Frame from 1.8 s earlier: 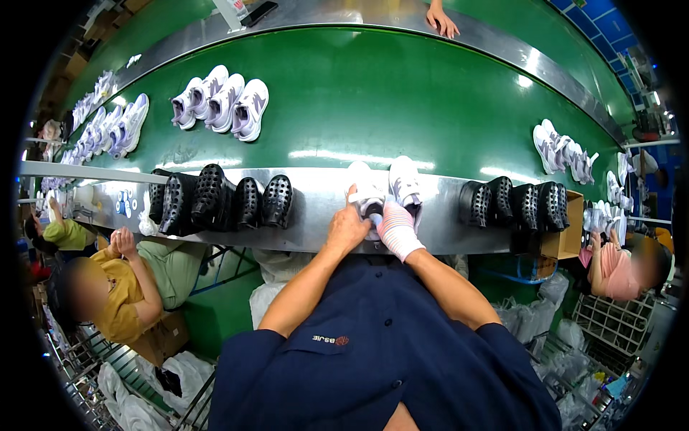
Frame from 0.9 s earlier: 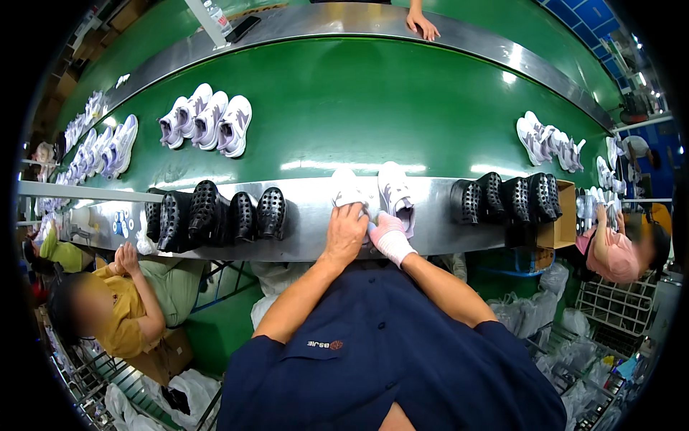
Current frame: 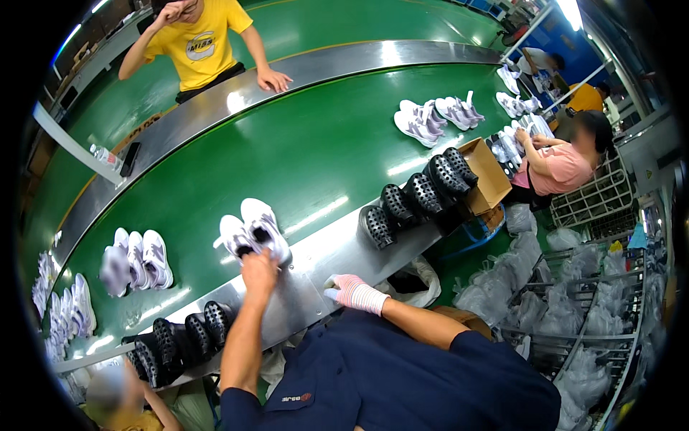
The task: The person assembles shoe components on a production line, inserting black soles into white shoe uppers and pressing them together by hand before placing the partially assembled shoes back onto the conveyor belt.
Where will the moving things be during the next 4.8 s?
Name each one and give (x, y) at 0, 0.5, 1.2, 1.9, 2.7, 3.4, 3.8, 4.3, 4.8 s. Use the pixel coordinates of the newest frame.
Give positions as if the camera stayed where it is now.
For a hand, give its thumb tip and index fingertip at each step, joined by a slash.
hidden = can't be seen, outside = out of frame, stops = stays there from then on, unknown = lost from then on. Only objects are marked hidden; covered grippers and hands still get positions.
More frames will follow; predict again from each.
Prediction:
white and lilac sneaker: (239, 239) (194, 99) stops
white and lilac sneaker: (265, 230) (206, 86) stops
white and lilac sneaker: (412, 128) (412, 128) (415, 137) (321, 172) (294, 283) (289, 285) stops
white and lilac sneaker: (422, 116) (422, 116) (421, 121) (340, 156) (306, 255) (304, 252) (302, 248) (305, 247) (306, 244)
left hand: (276, 262)/(266, 254) (312, 291)/(303, 270) (320, 299)/(307, 276) (316, 230)/(302, 220) (294, 289)/(275, 274) (294, 281)/(285, 280) (299, 267)/(287, 264) (300, 264)/(297, 266) (301, 256)/(300, 260)
right hand: (326, 292)/(328, 286) (411, 149)/(414, 145) (432, 129)/(436, 125) (340, 154)/(343, 154) (428, 222)/(433, 215) (312, 281)/(310, 272) (308, 278)/(315, 267) (316, 258)/(322, 255) (316, 250)/(326, 250)

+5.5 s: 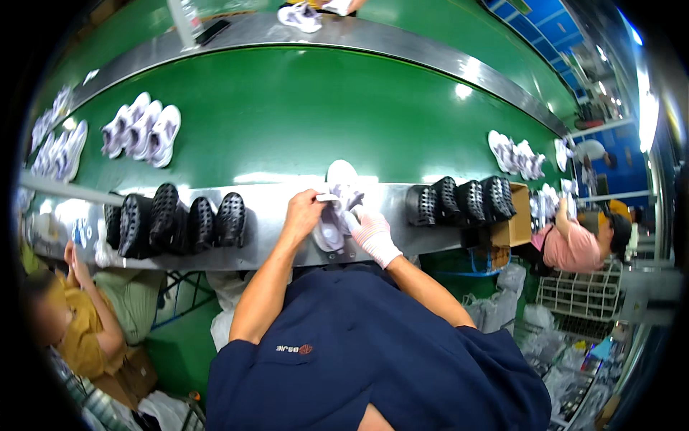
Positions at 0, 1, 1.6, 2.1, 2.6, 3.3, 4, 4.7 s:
black perforated shoe insert: (422, 205) (422, 205) (409, 218) (387, 222) (366, 223) (349, 201) (356, 206) hidden
left hand: (326, 200)/(326, 197) (394, 227)/(393, 221) (422, 200)/(415, 194) (398, 206)/(391, 193) (345, 193)/(345, 192) (346, 193)/(348, 194) (359, 193)/(357, 171) (350, 213)/(338, 182)
right hand: (351, 215)/(357, 214) (420, 230)/(432, 233) (428, 232)/(422, 240) (397, 232)/(397, 244) (376, 224)/(384, 231) (360, 214)/(361, 212) (359, 216)/(371, 203) (356, 208)/(360, 200)

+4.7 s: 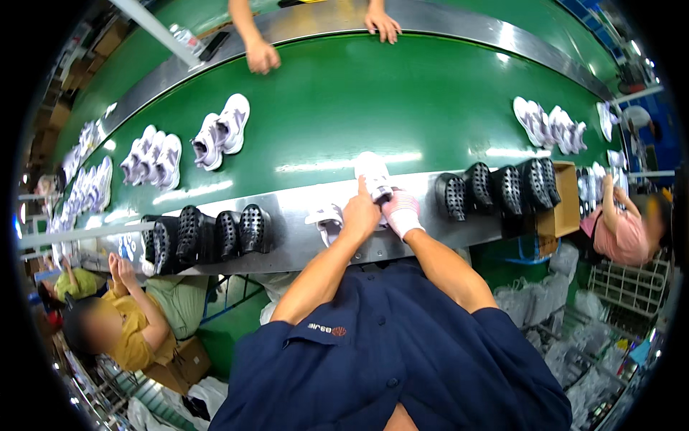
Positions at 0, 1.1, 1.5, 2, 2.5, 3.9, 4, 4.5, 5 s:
white and lilac sneaker: (328, 223) (328, 223) (328, 223) (328, 223) (344, 211) (339, 206) (339, 207) (337, 209) (303, 152)
white and lilac sneaker: (375, 183) (368, 209) (368, 209) (368, 209) (368, 209) (368, 209) (368, 209) (368, 209) (337, 153)
black perforated shoe insert: hidden (287, 220) (325, 243) (352, 243) (361, 214) hidden hidden hidden hidden
left hand: (374, 209)/(359, 178) (293, 250)/(274, 245) (323, 216)/(319, 205) (339, 217)/(335, 213) (350, 210)/(350, 207) (337, 223)/(318, 200) (338, 225)/(318, 204) (364, 259)/(364, 230) (333, 180)/(327, 170)
right hand: (384, 201)/(389, 192) (325, 240)/(331, 225) (333, 256)/(329, 255) (354, 257)/(379, 252) (362, 230)/(371, 225) (354, 218)/(363, 214) (352, 221)/(363, 215) (376, 226)/(384, 224) (394, 240)/(397, 236)

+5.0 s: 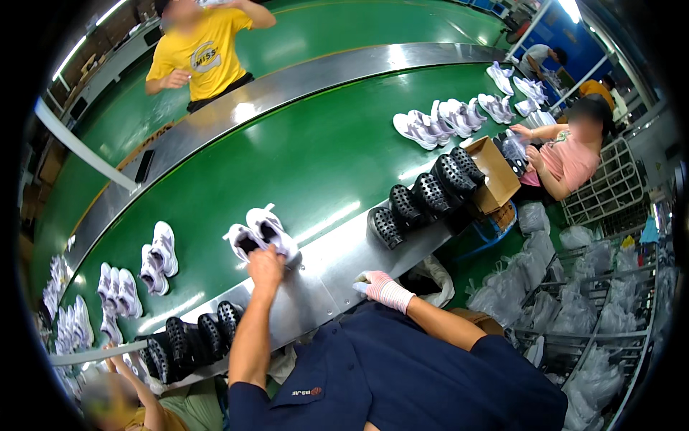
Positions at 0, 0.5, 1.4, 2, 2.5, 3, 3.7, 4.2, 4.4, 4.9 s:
white and lilac sneaker: (245, 245) (228, 235) stops
white and lilac sneaker: (272, 235) (250, 223) stops
white and lilac sneaker: (412, 130) (412, 130) (412, 130) (400, 131) (316, 187) (301, 276) stops
white and lilac sneaker: (428, 126) (428, 126) (427, 125) (412, 124) (339, 170) (325, 261) (325, 261) (331, 264) (334, 262) (334, 248)
black perforated shoe insert: (385, 227) (385, 227) (385, 227) (385, 227) (385, 227) (385, 227) (367, 257) (357, 276) (344, 264) (345, 248)
left hand: (280, 259)/(271, 252) (318, 299)/(308, 277) (323, 312)/(313, 286) (329, 312)/(313, 286) (317, 228)/(294, 214) (289, 290)/(269, 274) (361, 260)/(340, 228) (327, 255)/(310, 234) (332, 259)/(325, 257) (342, 248)/(335, 246)
right hand: (352, 286)/(355, 283) (364, 290)/(368, 286) (441, 135)/(444, 136) (411, 132)/(415, 132) (339, 184)/(340, 183) (365, 261)/(376, 248) (384, 269)/(387, 253) (360, 284)/(373, 282) (354, 275)/(365, 273) (347, 266)/(347, 259)

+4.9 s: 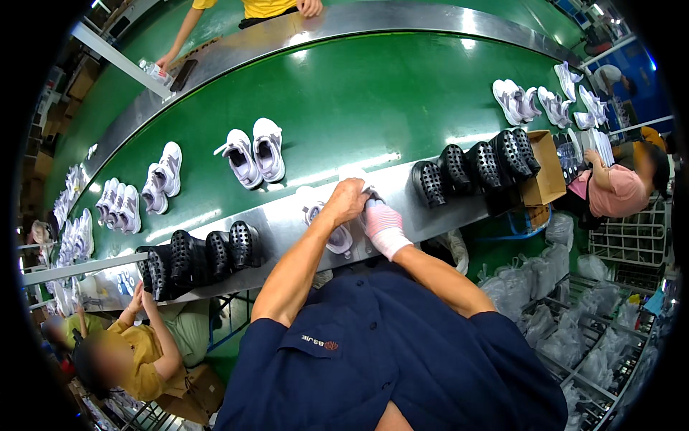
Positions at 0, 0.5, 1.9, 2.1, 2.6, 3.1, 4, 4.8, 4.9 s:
white and lilac sneaker: (326, 222) (326, 222) (326, 222) (326, 222) (326, 222) (316, 213) (316, 222) stops
white and lilac sneaker: (360, 194) (364, 192) (338, 206) stops
black perforated shoe insert: hidden hidden (288, 221) (304, 240) (323, 246) (360, 244) hidden hidden hidden
left hand: (369, 197)/(362, 193) (360, 210)/(344, 183) (293, 255)/(271, 248) (301, 243)/(279, 233) (292, 211)/(302, 222) (322, 223)/(310, 216) (313, 221)/(314, 213) (293, 201)/(296, 191) (293, 202)/(296, 191)
right hand: (369, 216)/(371, 209) (371, 207)/(381, 205) (298, 239)/(299, 228) (312, 233)/(303, 236) (326, 260)/(333, 238) (362, 248)/(384, 242) (336, 230)/(342, 225) (333, 227)/(331, 219) (332, 226)/(329, 217)

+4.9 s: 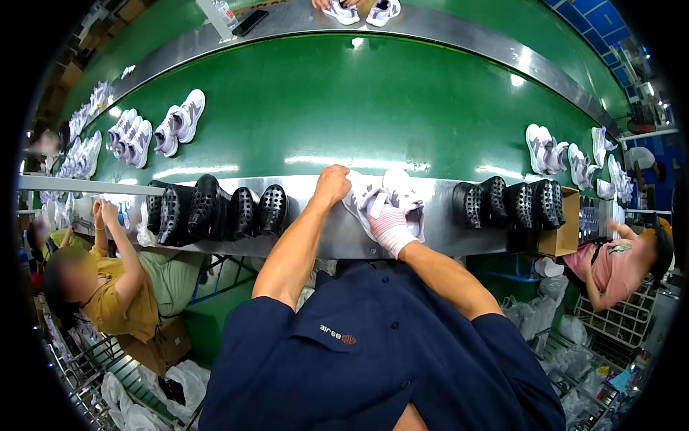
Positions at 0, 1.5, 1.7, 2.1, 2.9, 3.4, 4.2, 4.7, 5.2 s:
white and lilac sneaker: (363, 203) (361, 183) (358, 182) (359, 189) (333, 150) (330, 115) stops
white and lilac sneaker: (405, 201) (405, 201) (405, 201) (405, 201) (367, 158) (357, 113) stops
pair of white and lilac sneakers: (546, 150) (546, 150) (546, 150) (546, 150) (546, 150) (546, 150) (531, 144) (515, 119) (438, 155)
left hand: (343, 179)/(347, 171) (353, 200)/(342, 182) (352, 197)/(340, 183) (348, 236)/(347, 221) (369, 184)/(360, 176) (356, 191)/(354, 188) (352, 250)/(342, 214) (354, 242)/(342, 213) (376, 224)/(363, 200)
right hand: (376, 215)/(374, 206) (365, 198)/(376, 197) (370, 200)/(375, 197) (430, 222)/(437, 217) (421, 225)/(418, 220) (539, 161)/(544, 163) (533, 150)/(532, 152) (512, 122)/(510, 123) (452, 146)/(453, 145)

